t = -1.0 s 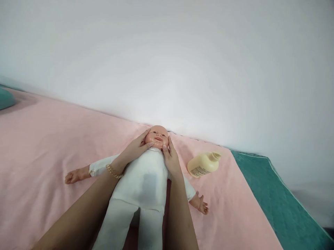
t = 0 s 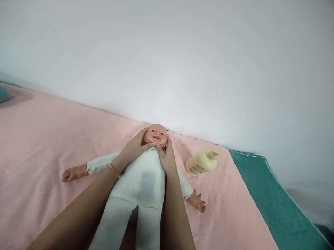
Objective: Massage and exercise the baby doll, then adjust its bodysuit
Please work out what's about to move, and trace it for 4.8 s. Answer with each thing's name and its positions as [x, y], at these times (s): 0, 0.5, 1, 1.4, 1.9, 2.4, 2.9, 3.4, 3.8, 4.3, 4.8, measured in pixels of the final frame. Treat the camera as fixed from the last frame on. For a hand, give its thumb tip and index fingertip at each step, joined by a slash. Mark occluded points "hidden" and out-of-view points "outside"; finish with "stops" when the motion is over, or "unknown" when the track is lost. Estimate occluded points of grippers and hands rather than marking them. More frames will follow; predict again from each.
left hand: [155, 142]/[150, 127] [151, 136]/[151, 125] [155, 140]/[152, 125] [155, 140]/[150, 126] [149, 134]/[150, 125] [155, 140]/[151, 126] [154, 139]/[151, 125] [149, 133]/[150, 125] [155, 139]/[151, 125] [155, 140]/[150, 126] [150, 134]/[151, 126]
right hand: [157, 142]/[167, 133] [164, 141]/[167, 133] [159, 141]/[167, 133] [158, 142]/[168, 133] [165, 140]/[167, 133] [158, 142]/[167, 133] [159, 142]/[167, 133] [167, 139]/[167, 132] [158, 142]/[166, 132] [158, 142]/[167, 133] [166, 141]/[168, 133]

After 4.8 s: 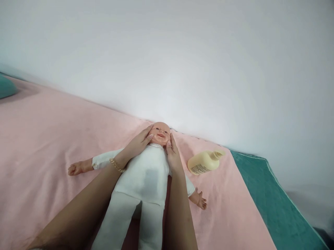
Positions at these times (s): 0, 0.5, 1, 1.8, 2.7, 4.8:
left hand: [154, 132]/[154, 124] [159, 137]/[155, 124] [158, 137]/[155, 124] [157, 134]/[155, 123] [155, 135]/[154, 123] [199, 146]/[195, 159]
right hand: [169, 139]/[171, 132] [163, 140]/[171, 131] [162, 140]/[171, 131] [163, 139]/[171, 132] [166, 139]/[172, 132] [217, 167]/[222, 147]

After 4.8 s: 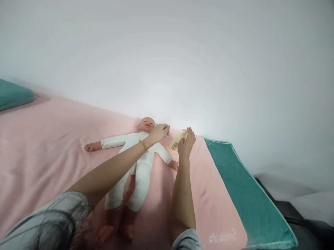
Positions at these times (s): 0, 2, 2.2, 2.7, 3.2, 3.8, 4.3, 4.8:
left hand: [170, 125]/[168, 134] [144, 141]/[147, 133] [129, 132]/[135, 134] [137, 141]/[140, 145] [144, 151]/[149, 147] [130, 137]/[133, 133] stops
right hand: [184, 139]/[187, 128] [150, 135]/[143, 131] [144, 137]/[138, 134] [141, 145]/[140, 136] [152, 146]/[150, 135] [139, 147]/[134, 143] [139, 146]/[140, 137] [152, 144]/[152, 138]

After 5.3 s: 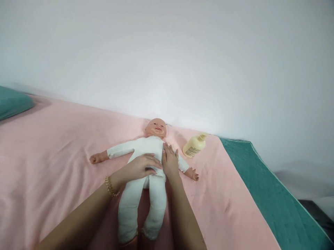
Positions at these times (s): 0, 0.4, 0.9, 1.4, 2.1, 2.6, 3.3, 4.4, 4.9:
left hand: [158, 171]/[163, 170] [152, 153]/[156, 146] [137, 144]/[141, 139] [134, 146]/[141, 138] [156, 169]/[163, 170] [153, 153]/[155, 145] [137, 144]/[139, 139] stops
right hand: [164, 150]/[163, 143] [163, 150]/[163, 143] [160, 151]/[156, 144] [147, 157]/[143, 149] [166, 152]/[164, 143] [165, 151]/[163, 143] [150, 162]/[144, 156] [155, 151]/[160, 142] [155, 151]/[159, 141]

